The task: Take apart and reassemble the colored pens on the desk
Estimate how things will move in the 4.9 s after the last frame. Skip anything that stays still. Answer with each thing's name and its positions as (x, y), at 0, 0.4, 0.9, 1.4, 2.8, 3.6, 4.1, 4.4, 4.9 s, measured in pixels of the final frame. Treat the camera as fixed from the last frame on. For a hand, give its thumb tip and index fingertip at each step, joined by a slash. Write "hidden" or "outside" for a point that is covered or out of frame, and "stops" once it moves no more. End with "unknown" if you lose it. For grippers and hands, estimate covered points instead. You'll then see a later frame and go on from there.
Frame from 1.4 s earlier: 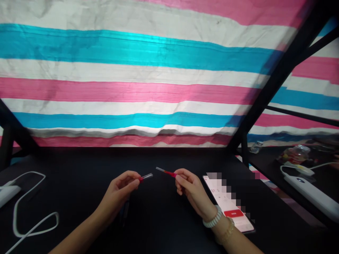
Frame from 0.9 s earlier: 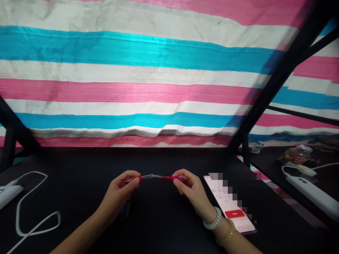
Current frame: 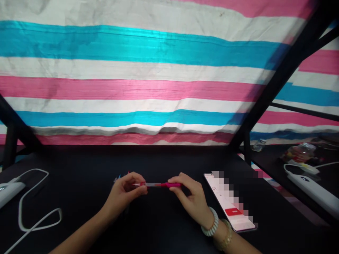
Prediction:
pink retractable pen: (158, 185) (157, 183) (156, 182) (156, 182) (157, 189) (158, 191) (157, 194) (156, 187) (155, 193)
left hand: (149, 187)/(146, 186) (149, 188)/(148, 185) (147, 185)/(145, 182) (147, 186)/(145, 183) (148, 189)/(146, 187) (146, 191)/(146, 190) (143, 191)/(147, 195) (144, 190)/(146, 185) (147, 192)/(151, 191)
right hand: (171, 185)/(168, 183) (177, 181)/(171, 176) (175, 182)/(170, 181) (172, 185)/(169, 179) (168, 190)/(168, 196) (168, 189)/(173, 202) (165, 187)/(174, 206) (165, 189)/(162, 188) (165, 194)/(164, 201)

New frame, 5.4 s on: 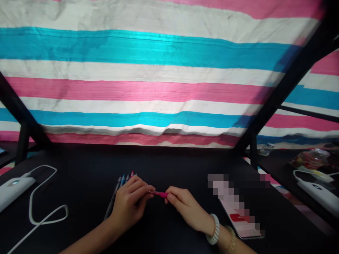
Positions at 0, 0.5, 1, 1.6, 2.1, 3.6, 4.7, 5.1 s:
pink retractable pen: (158, 193) (150, 193) (146, 198) (146, 198) (143, 196) (138, 191) (168, 197) (167, 202)
gray retractable pen: (113, 198) hidden hidden hidden hidden hidden hidden (146, 216)
blue retractable pen: hidden hidden hidden hidden hidden (112, 210) (140, 212) (150, 213)
blue pen with pink top: hidden hidden hidden hidden hidden (127, 202) (159, 204) (159, 207)
gray retractable pen: hidden hidden hidden hidden hidden (131, 199) (163, 203) (163, 208)
left hand: (151, 192)/(158, 190) (143, 178)/(137, 168) (144, 178)/(140, 169) (144, 177)/(141, 169) (141, 174)/(138, 167) (137, 184)/(139, 174) (169, 226)/(174, 196) outside/(156, 187)
right hand: (166, 193)/(167, 205) (162, 200)/(160, 203) (167, 190)/(164, 195) (167, 190)/(165, 194) (167, 188)/(165, 194) (170, 186)/(168, 190) (175, 178)/(173, 181) (167, 211)/(165, 174)

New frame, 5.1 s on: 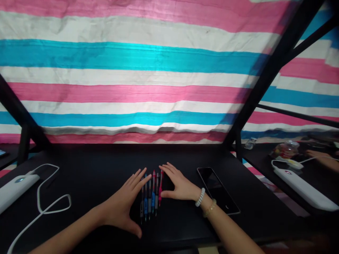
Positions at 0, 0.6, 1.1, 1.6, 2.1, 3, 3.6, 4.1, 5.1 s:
left hand: (140, 237)/(150, 176) (145, 229)/(154, 176) (147, 232)/(156, 173) (149, 229)/(157, 173) unknown
right hand: (160, 197)/(159, 167) (163, 210)/(156, 169) (163, 217)/(155, 168) (162, 220)/(151, 172) (164, 223)/(151, 173) (164, 225)/(151, 172) (164, 225)/(151, 174) (161, 213)/(154, 170) (171, 163)/(165, 170)

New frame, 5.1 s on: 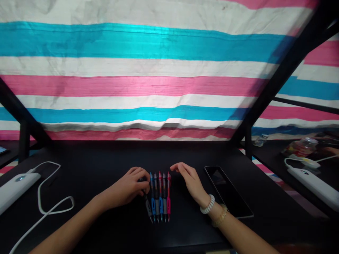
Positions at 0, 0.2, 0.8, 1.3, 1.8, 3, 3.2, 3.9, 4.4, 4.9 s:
gray retractable pen: (147, 200) (146, 191) (157, 181) (157, 183) (156, 184) (156, 186) (155, 182) stops
left hand: (142, 189)/(147, 194) (142, 183)/(145, 187) (147, 182)/(152, 178) (149, 182)/(145, 188) (146, 184)/(144, 190) (152, 188)/(148, 193) (151, 186)/(150, 183) (150, 187)/(149, 186) (149, 187)/(151, 182) (147, 189)/(151, 183)
right hand: (178, 162)/(171, 169) (176, 165)/(169, 171) (167, 182)/(164, 189) (168, 183)/(167, 189) (169, 184)/(168, 190) (165, 185)/(161, 184) (165, 183)/(164, 187) (165, 185)/(163, 181) (167, 178)/(168, 189) (165, 182)/(167, 180)

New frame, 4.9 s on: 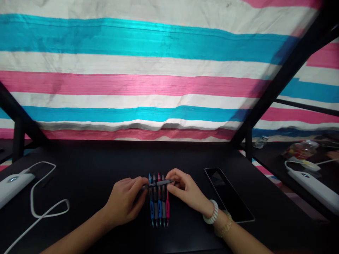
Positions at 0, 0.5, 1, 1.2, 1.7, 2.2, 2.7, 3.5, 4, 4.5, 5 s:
gray retractable pen: (155, 184) (156, 182) (155, 180) (156, 177) (160, 173) (166, 168) (168, 167) (158, 174) (155, 180) stops
left hand: (146, 191)/(150, 186) (147, 186)/(148, 185) (147, 183)/(146, 180) (145, 178)/(142, 176) (143, 176)/(139, 176) (139, 169)/(142, 165) (141, 173)/(142, 168) (143, 178)/(146, 174) (146, 183)/(148, 179) (148, 186)/(149, 183) (149, 186)/(149, 184)
right hand: (164, 185)/(166, 182) (166, 180)/(167, 185) (166, 183)/(164, 182) (167, 180)/(164, 180) (173, 174)/(169, 174) (175, 172)/(172, 172) (178, 172)/(177, 171) (176, 174)/(174, 173) (171, 180)/(170, 178) (169, 180)/(169, 183) (171, 181)/(168, 182)

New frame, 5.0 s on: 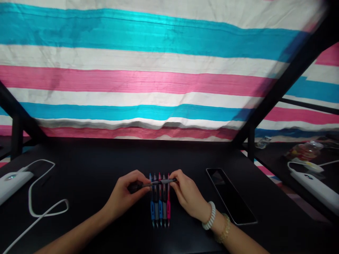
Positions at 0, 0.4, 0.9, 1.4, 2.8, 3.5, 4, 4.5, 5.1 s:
gray retractable pen: (157, 183) (156, 182) (156, 184) (156, 185) (157, 195) (157, 196) (144, 186) (140, 193) (133, 191)
left hand: (150, 186)/(150, 184) (150, 185)/(149, 185) (150, 185)/(149, 185) (148, 184)/(149, 184) (143, 194)/(150, 194) (144, 195)/(153, 196) (143, 174)/(138, 157) (142, 177)/(139, 161) (139, 177)/(136, 164)
right hand: (173, 181)/(170, 183) (172, 183)/(169, 180) (171, 183)/(170, 186) (170, 185)/(172, 196) (168, 185)/(182, 203) (169, 189)/(181, 204) (167, 190)/(157, 191) (171, 179)/(166, 181) (167, 182)/(166, 184)

